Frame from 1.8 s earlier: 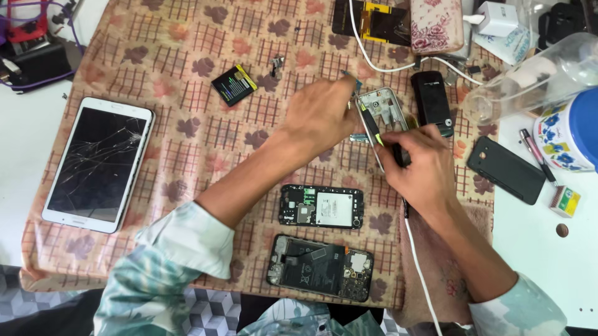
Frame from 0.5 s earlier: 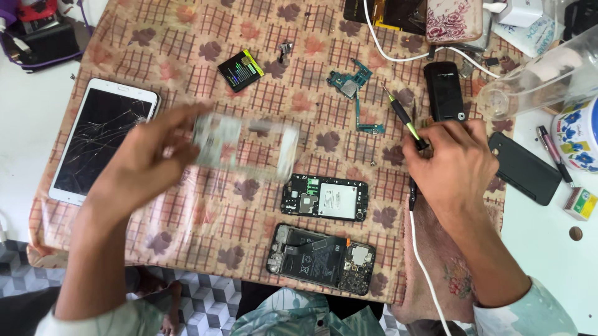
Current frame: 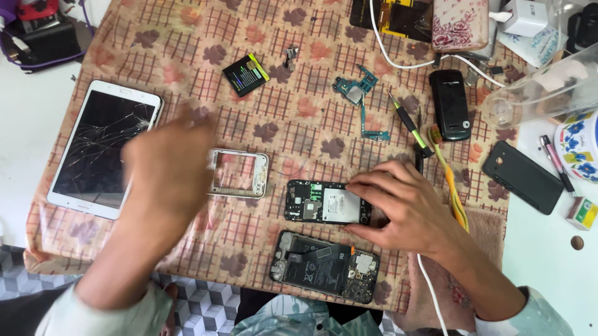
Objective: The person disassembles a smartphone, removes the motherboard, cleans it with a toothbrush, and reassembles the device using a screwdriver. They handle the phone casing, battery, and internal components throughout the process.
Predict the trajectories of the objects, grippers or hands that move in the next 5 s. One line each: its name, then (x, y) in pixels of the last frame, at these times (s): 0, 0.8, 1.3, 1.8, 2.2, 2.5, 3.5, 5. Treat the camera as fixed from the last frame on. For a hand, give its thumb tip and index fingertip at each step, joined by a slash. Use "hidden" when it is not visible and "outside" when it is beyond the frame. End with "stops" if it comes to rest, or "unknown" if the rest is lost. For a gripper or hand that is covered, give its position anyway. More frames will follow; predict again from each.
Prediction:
teal motherboard: (355, 86) (386, 160) (386, 140) (456, 116) (468, 110) (489, 104) (303, 198) (329, 190)
left hand: (194, 165)/(204, 134) (369, 172)/(380, 167) (351, 150)/(375, 142) (336, 138)/(362, 129) (288, 104)/(298, 102) (288, 108)/(292, 106) (286, 216)/(285, 188) (308, 183)/(317, 164)
right hand: (347, 234)/(352, 191) (378, 186)/(392, 151) (398, 153)/(398, 145) (464, 123)/(463, 124) (467, 125)/(470, 121) (485, 116)/(493, 111) (326, 220)/(316, 208) (359, 187)/(360, 164)

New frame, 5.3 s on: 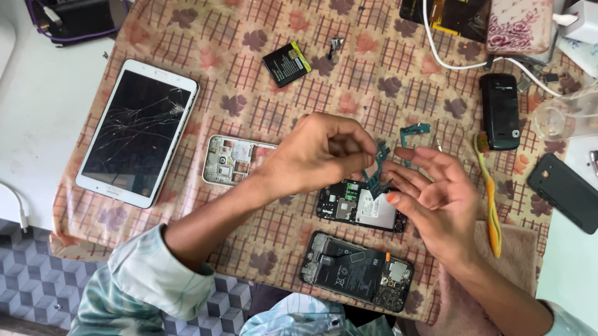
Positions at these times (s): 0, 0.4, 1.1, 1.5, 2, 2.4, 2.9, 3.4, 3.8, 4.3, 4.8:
teal motherboard: (377, 170) (387, 158) (341, 191) (342, 191) (341, 183) (350, 189) (356, 185) (361, 181) (361, 181) (361, 181) (363, 171)
L-shaped teal circuit board: (406, 133) (406, 133) (406, 133) (406, 133) (406, 133) (406, 133) (416, 132) (411, 89) stops
black phone chassis with silver plate: (362, 205) (362, 205) (362, 205) (364, 194) (367, 188) (374, 198) (378, 192) (378, 173) (380, 181) (382, 180) (381, 174)
left hand: (362, 162)/(374, 154) (358, 148)/(374, 129) (317, 202)/(318, 188) (320, 201)/(320, 186) (325, 201)/(327, 163) (333, 210)/(343, 166) (342, 208)/(338, 155) (349, 180)/(351, 142) (349, 141)/(364, 119) (363, 158)/(355, 138) (346, 192)/(362, 154)
right hand: (397, 193)/(414, 152) (406, 177)/(406, 152) (355, 184)/(351, 169) (342, 219)/(348, 180) (352, 201)/(353, 175) (381, 152)/(353, 143) (430, 153)/(411, 149) (402, 164)/(401, 137) (382, 194)/(382, 166) (435, 188)/(433, 175) (375, 193)/(376, 157)

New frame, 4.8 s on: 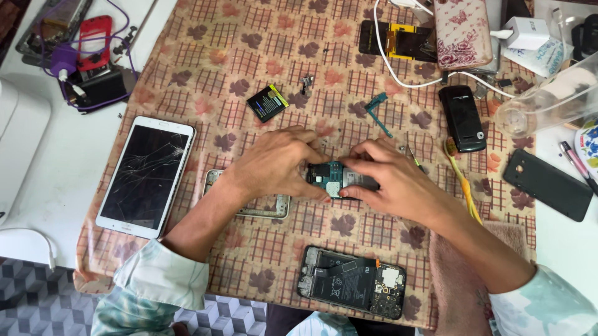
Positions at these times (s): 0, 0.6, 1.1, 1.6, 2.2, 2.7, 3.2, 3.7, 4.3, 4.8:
L-shaped teal circuit board: (371, 107) (371, 107) (371, 107) (371, 107) (371, 107) (371, 107) (371, 107) (382, 117) (414, 150) (396, 151)
left hand: (317, 198)/(325, 164) (327, 200)/(323, 171) (333, 202)/(326, 175) (336, 201)/(330, 172) (325, 200)/(338, 167) (329, 200)/(339, 168) (326, 202)/(333, 174) stops
right hand: (346, 198)/(342, 167) (345, 199)/(342, 168) (348, 199)/(341, 166) (356, 200)/(342, 162) (365, 213)/(342, 161) (366, 211)/(345, 164) (399, 128)/(396, 120) (391, 146)/(380, 140) (380, 165)/(381, 158) (387, 138)/(374, 153)

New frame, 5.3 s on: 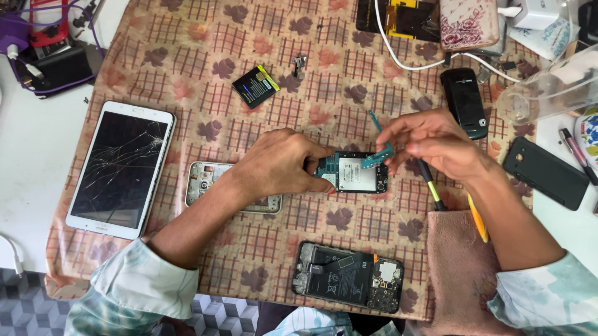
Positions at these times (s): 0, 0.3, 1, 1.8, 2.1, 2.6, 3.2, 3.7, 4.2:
L-shaped teal circuit board: (385, 147) (384, 154) (378, 161) (376, 162) (375, 161) (376, 161) (372, 162) (350, 160) (373, 160)
left hand: (323, 193)/(333, 158) (323, 194)/(335, 159) (322, 193)/(334, 160) (322, 194)/(335, 158) (325, 193)/(337, 160) (327, 193)/(337, 155) (326, 196)/(328, 167) (328, 196)/(332, 165) (292, 90)/(278, 87)
right hand: (399, 153)/(382, 141) (388, 152)/(378, 127) (388, 164)/(375, 155) (382, 165)/(373, 157) (383, 166)/(376, 156) (381, 181)/(373, 158) (401, 191)/(351, 167) (386, 187)/(351, 169) (378, 183)/(348, 154)

